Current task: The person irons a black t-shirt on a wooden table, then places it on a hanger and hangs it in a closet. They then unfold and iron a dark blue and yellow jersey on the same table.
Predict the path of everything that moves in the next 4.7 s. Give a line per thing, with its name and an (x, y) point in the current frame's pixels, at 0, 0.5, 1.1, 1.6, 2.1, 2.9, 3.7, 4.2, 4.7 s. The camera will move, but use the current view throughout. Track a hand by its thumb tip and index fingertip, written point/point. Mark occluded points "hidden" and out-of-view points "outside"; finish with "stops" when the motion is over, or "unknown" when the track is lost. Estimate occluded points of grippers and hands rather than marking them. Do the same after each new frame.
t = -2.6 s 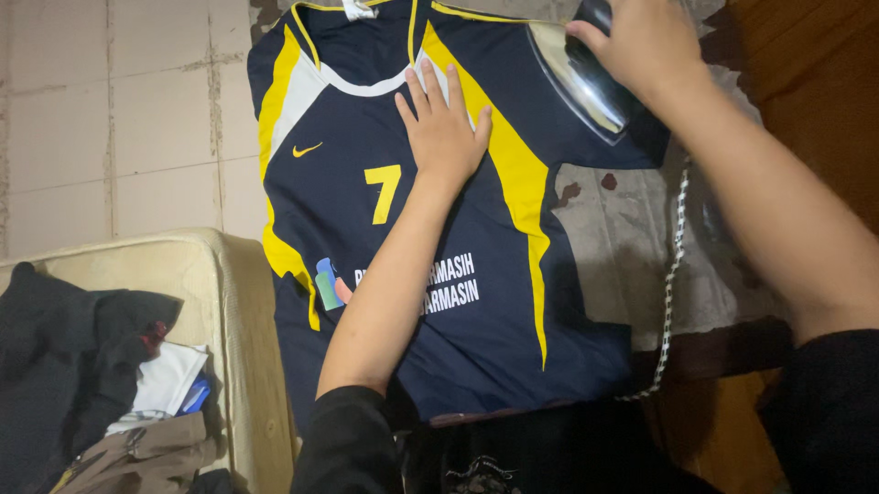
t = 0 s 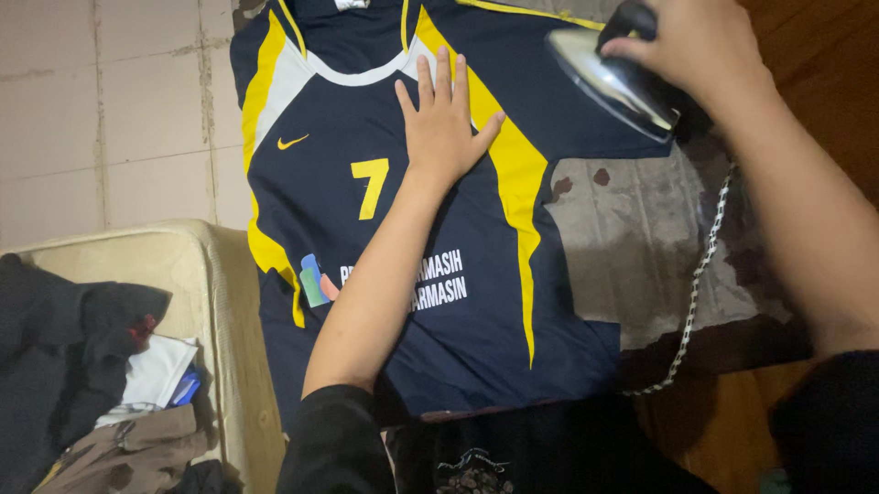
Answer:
black and chrome clothes iron: (621, 77) (623, 62) (614, 77) (613, 83) (604, 83) (593, 78) (575, 71) hidden hidden
left hand: (500, 113)/(458, 56) (522, 124)/(482, 62) (524, 136)/(474, 71) (524, 129)/(472, 72) (519, 132)/(468, 81) (519, 138)/(472, 85) stops
right hand: (605, 65)/(637, 30) (611, 30)/outside (607, 55)/(637, 16) (605, 70)/(631, 29) (599, 68)/(622, 25) (586, 69)/(609, 21) (570, 56)/(602, 21) unknown

